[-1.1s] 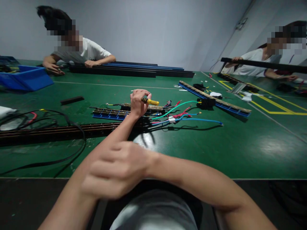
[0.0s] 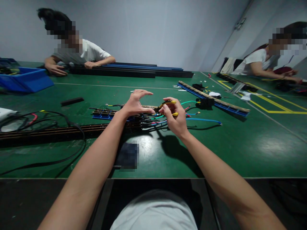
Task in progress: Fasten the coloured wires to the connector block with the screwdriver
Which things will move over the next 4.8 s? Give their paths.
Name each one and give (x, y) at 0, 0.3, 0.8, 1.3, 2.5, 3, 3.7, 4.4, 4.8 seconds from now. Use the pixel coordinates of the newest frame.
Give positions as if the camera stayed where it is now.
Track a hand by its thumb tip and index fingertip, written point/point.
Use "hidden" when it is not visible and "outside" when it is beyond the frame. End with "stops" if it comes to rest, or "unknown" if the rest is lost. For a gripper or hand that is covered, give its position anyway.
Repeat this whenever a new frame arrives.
yellow-handled pliers: (167, 109) (167, 109) (148, 125) (168, 108) (188, 100) (169, 113) (181, 104) (157, 126) (180, 108)
left hand: (156, 109)/(154, 97) (141, 100)/(139, 97) (146, 107)/(142, 107) stops
right hand: (164, 106)/(164, 100) (163, 105)/(165, 100) (150, 131)/(139, 127) (165, 106)/(168, 98) (186, 97)/(188, 92) (170, 116)/(163, 107) (180, 101)/(180, 94) (160, 129)/(146, 122) (176, 111)/(177, 96)

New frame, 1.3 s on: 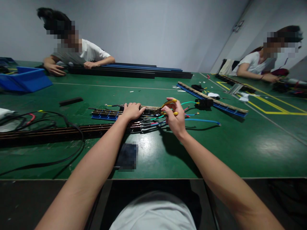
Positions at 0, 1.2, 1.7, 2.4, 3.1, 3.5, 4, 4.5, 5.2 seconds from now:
yellow-handled pliers: (167, 109) (187, 101) (168, 114) (180, 105) (156, 126) (179, 108) (182, 106) (166, 119) (182, 111)
right hand: (165, 106)/(167, 99) (185, 98)/(187, 92) (169, 116)/(162, 107) (179, 102)/(179, 95) (159, 129)/(145, 123) (175, 111)/(176, 97) (180, 105)/(181, 97) (165, 123)/(156, 113) (177, 115)/(177, 100)

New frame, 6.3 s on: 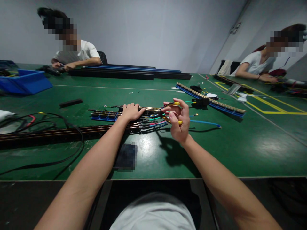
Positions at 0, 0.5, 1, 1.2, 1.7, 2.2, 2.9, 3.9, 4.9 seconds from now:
yellow-handled pliers: (170, 113) (154, 125) (169, 112) (169, 111) (159, 120) (163, 114) (170, 112) (179, 107) (155, 126)
right hand: (171, 114)/(174, 100) (156, 127)/(146, 123) (169, 113)/(174, 103) (167, 112)/(172, 102) (160, 123)/(152, 114) (163, 120)/(159, 107) (173, 116)/(164, 107) (176, 107)/(178, 96) (160, 130)/(146, 124)

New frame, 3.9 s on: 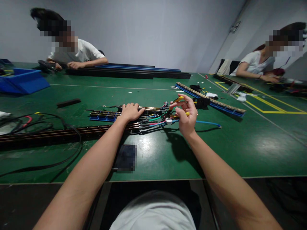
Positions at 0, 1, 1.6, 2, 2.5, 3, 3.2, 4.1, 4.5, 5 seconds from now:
yellow-handled pliers: (179, 108) (155, 127) (180, 109) (162, 127) (181, 113) (162, 130) (149, 144) (178, 108) (170, 113) (174, 112)
right hand: (176, 108)/(178, 96) (159, 131)/(146, 125) (179, 104)/(181, 98) (161, 129)/(152, 123) (179, 115)/(182, 99) (159, 134)/(151, 126) (150, 147)/(135, 146) (178, 113)/(180, 97) (170, 118)/(164, 108) (171, 114)/(178, 100)

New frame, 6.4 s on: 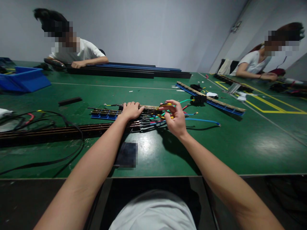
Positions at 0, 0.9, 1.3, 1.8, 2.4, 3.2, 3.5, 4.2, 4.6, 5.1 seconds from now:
yellow-handled pliers: (166, 111) (158, 119) (152, 125) (180, 106) (160, 125) (156, 129) (167, 117) (162, 118) (161, 120) (176, 110)
right hand: (165, 114)/(166, 103) (161, 120)/(152, 115) (157, 126)/(145, 127) (179, 105)/(184, 93) (156, 127)/(150, 120) (149, 137)/(145, 119) (162, 121)/(166, 102) (167, 119)/(154, 114) (161, 120)/(151, 120) (173, 116)/(176, 98)

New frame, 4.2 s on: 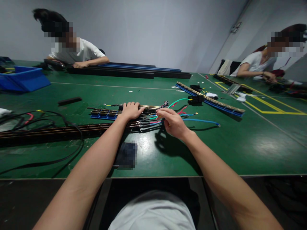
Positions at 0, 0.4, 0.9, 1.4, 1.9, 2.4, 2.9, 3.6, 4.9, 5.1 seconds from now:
yellow-handled pliers: (162, 119) (161, 121) (176, 111) (180, 109) (180, 107) (154, 133) (180, 111) (151, 140) (154, 135) (165, 125)
right hand: (167, 119)/(154, 115) (161, 121)/(150, 121) (173, 116)/(175, 99) (176, 111)/(183, 96) (179, 104)/(182, 95) (155, 135)/(144, 133) (177, 113)/(180, 96) (154, 145)/(140, 139) (158, 136)/(144, 133) (162, 128)/(153, 116)

